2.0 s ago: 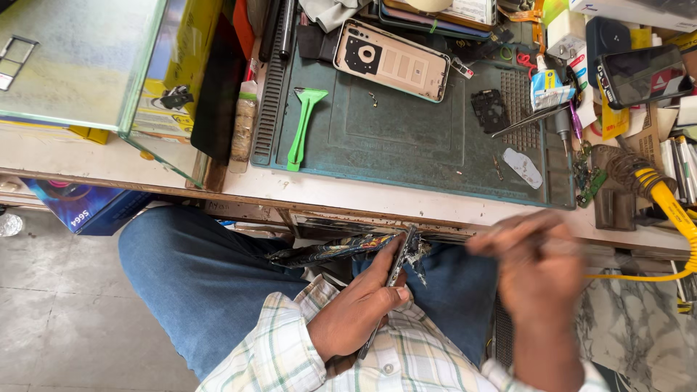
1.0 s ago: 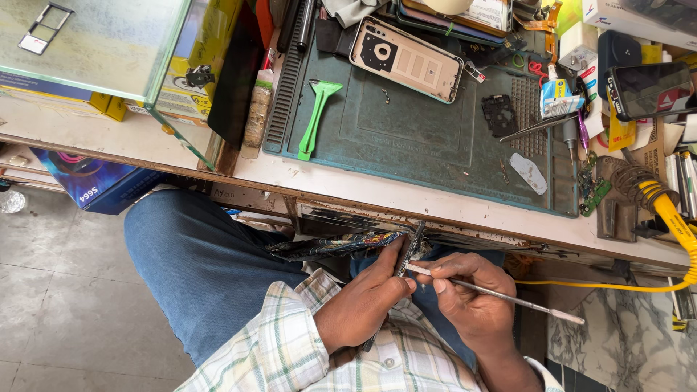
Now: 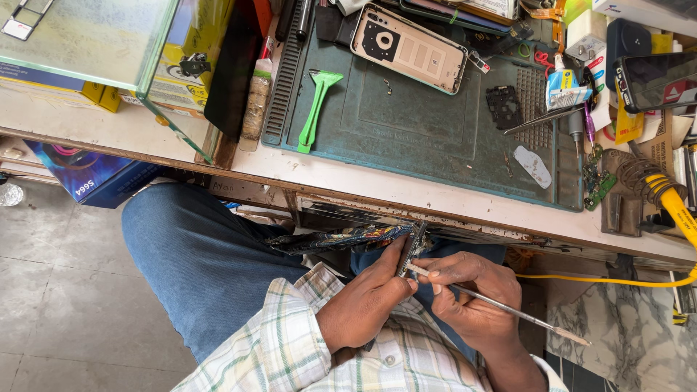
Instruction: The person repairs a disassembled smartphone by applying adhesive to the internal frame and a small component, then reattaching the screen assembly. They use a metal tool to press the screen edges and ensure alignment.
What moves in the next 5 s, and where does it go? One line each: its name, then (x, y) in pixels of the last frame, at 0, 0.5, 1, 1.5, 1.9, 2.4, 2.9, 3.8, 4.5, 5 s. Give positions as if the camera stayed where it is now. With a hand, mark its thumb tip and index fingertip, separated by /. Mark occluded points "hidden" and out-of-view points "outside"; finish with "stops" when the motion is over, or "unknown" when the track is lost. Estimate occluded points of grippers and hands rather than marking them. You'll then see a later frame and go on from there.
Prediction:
disassembled smartphone with cracked screen: (397, 281) (398, 279) (397, 280) (399, 279) (398, 279) (398, 279) (399, 279) (404, 278) (414, 269) (392, 282)
thin double-ended metal spudger: (499, 305) (499, 300) (498, 303) (500, 305) (500, 307) (498, 307) (500, 305) (502, 306) (497, 287) (502, 298)
left hand: (408, 289)/(406, 252) (408, 292)/(409, 271) (405, 288)/(406, 258) (410, 296)/(403, 284) (407, 290)/(407, 259) (408, 290)/(408, 259) (409, 282)/(402, 240) (416, 286)/(401, 235) (436, 298)/(392, 206) (395, 282)/(427, 252)
right hand: (432, 284)/(435, 277) (440, 282)/(438, 277) (435, 284)/(434, 280) (438, 283)/(435, 280) (436, 286)/(435, 282) (434, 284)/(436, 281) (439, 285)/(438, 281) (449, 289)/(447, 283) (475, 284)/(477, 277) (461, 276)/(455, 262)

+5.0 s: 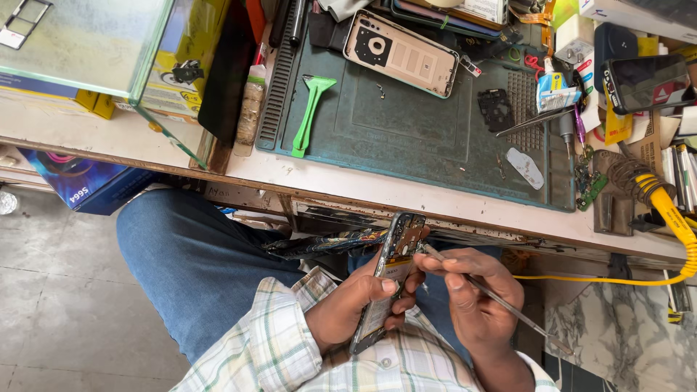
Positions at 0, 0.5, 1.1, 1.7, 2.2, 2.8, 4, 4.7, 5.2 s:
disassembled smartphone with cracked screen: (388, 283) (396, 289) (404, 292) (407, 294) (408, 295) (410, 294) (423, 290) (434, 283) (432, 284)
thin double-ended metal spudger: (495, 298) (491, 320) (489, 309) (509, 313) (511, 316) (511, 320) (524, 310) (530, 298) (529, 303)
left hand: (390, 283)/(422, 254) (403, 299)/(402, 228) (418, 315)/(394, 221) (421, 320)/(392, 221) (422, 322)/(392, 221) (424, 323)/(391, 222) (440, 333)/(403, 215) (457, 326)/(405, 207) (454, 321)/(402, 209)
right hand: (456, 277)/(449, 264) (450, 291)/(441, 280) (464, 296)/(461, 284) (466, 296)/(465, 290) (467, 298)/(465, 292) (465, 299)/(465, 291) (494, 299)/(491, 293) (507, 291)/(504, 285) (495, 290)/(495, 286)

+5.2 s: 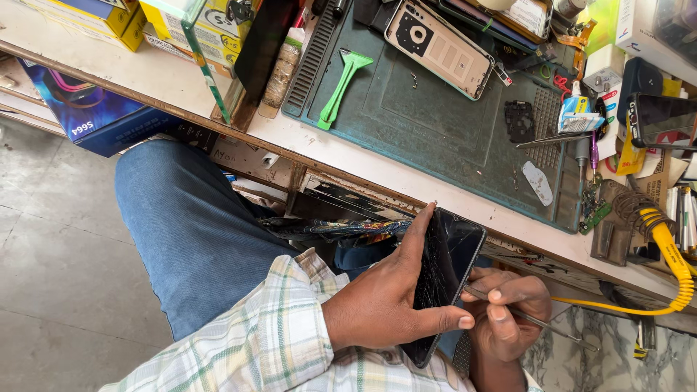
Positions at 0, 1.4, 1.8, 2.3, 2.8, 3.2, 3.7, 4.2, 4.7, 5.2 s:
disassembled smartphone with cracked screen: (443, 285) (445, 285) (448, 286) (447, 285) (448, 284) (448, 285) (458, 286) stops
thin double-ended metal spudger: (530, 318) (530, 319) (533, 320) (534, 319) (537, 319) (541, 320) (546, 330) stops
left hand: (465, 325)/(420, 206) (466, 327)/(418, 209) (464, 331)/(421, 209) (461, 328)/(423, 208) (465, 331)/(423, 206) (468, 334)/(422, 210) (483, 352)/(434, 210) (483, 351)/(436, 210) (486, 344)/(437, 212) (482, 343)/(432, 211)
right hand: (498, 300)/(497, 297) (501, 302)/(500, 300) (506, 306)/(505, 302) (506, 307)/(506, 301) (506, 305)/(507, 301) (511, 309)/(512, 303) (522, 321)/(523, 318) (527, 321)/(524, 319) (522, 320)/(526, 310) (517, 315)/(523, 306)

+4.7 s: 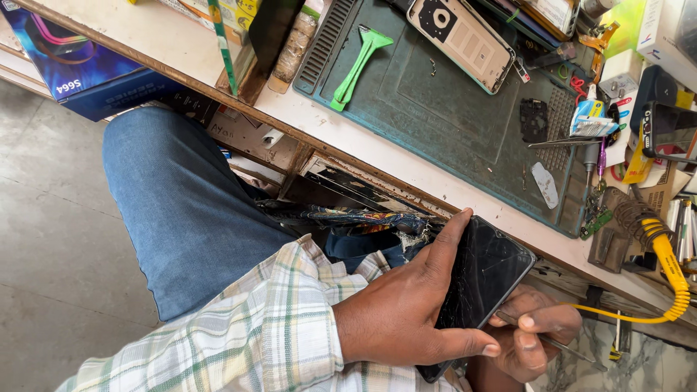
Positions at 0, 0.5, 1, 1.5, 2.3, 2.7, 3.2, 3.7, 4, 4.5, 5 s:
disassembled smartphone with cracked screen: (477, 294) (473, 292) (475, 292) (464, 272) (447, 246) (444, 243) (414, 249) (401, 250) (401, 249) (406, 275) (419, 281)
thin double-ended metal spudger: (550, 341) (547, 342) (547, 340) (542, 316) (523, 318) (522, 320) (498, 318) (507, 320) (507, 320) (508, 305) (497, 302)
left hand: (501, 356)/(454, 212) (496, 354)/(449, 210) (498, 357)/(453, 209) (496, 326)/(453, 174) (447, 285)/(425, 158) (439, 279)/(422, 154) (441, 259)/(424, 187) (378, 213)/(439, 231) (379, 214)/(437, 246) (406, 251)/(437, 254) (416, 281)/(436, 216)
right hand: (525, 327)/(530, 318) (520, 322)/(527, 314) (524, 328)/(525, 319) (551, 306)/(542, 287) (476, 258)/(482, 236) (473, 258)/(482, 235) (453, 277)/(461, 242) (473, 274)/(469, 251) (483, 274)/(476, 250) (467, 266)/(484, 231) (462, 267)/(472, 226)

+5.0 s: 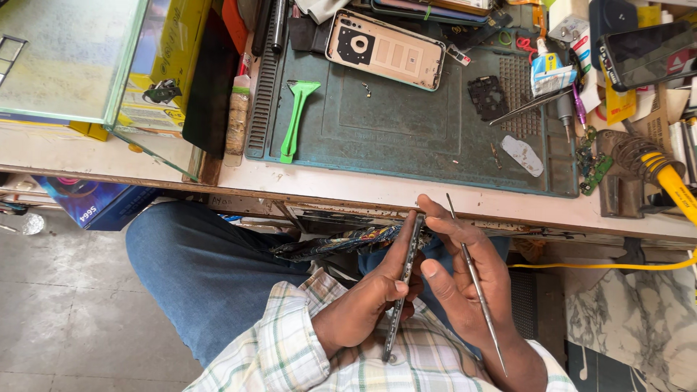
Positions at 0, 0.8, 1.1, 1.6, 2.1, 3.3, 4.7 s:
thin double-ended metal spudger: (476, 284) (513, 306) (514, 316) (514, 319) (515, 314) (514, 322) (469, 281)
left hand: (399, 287)/(413, 217) (404, 279)/(400, 220) (408, 279)/(397, 221) (411, 285)/(392, 220) (410, 287)/(391, 219) (410, 287)/(394, 223) (395, 266)/(433, 280)
right hand: (433, 262)/(433, 219) (446, 279)/(439, 269) (438, 286)/(435, 277) (435, 289)/(432, 276) (435, 285)/(433, 277) (430, 288)/(431, 278) (420, 270)/(437, 219)

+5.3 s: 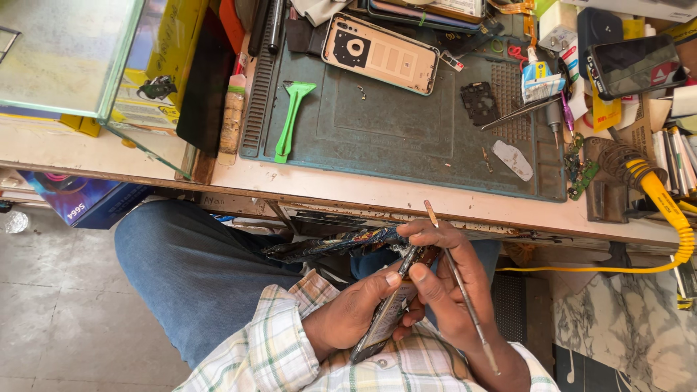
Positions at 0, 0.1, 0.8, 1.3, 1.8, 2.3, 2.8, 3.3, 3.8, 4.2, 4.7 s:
disassembled smartphone with cracked screen: (393, 298) (395, 298) (403, 295) (400, 299) (400, 298) (391, 277) (393, 276) (391, 268) (374, 248) (378, 252) (395, 257)
thin double-ended metal spudger: (462, 287) (459, 287) (481, 278) (479, 282) (479, 280) (532, 184) (560, 133) (557, 147) stops
left hand: (392, 265)/(423, 292) (393, 267)/(421, 294) (400, 259)/(430, 288) (400, 263)/(428, 293) (400, 263)/(426, 293) (378, 244)/(421, 278) (379, 248)/(420, 231) (373, 252)/(396, 200) (329, 216)/(418, 218) (332, 220)/(415, 197) (352, 240)/(422, 200)
right hand: (418, 270)/(418, 240) (412, 271)/(418, 241) (416, 264)/(422, 236) (414, 268)/(422, 242) (415, 266)/(420, 240) (499, 228)/(493, 203) (533, 170)/(551, 196) (526, 191)/(542, 194) (425, 272)/(428, 261) (419, 266)/(398, 261) (419, 259)/(404, 260)

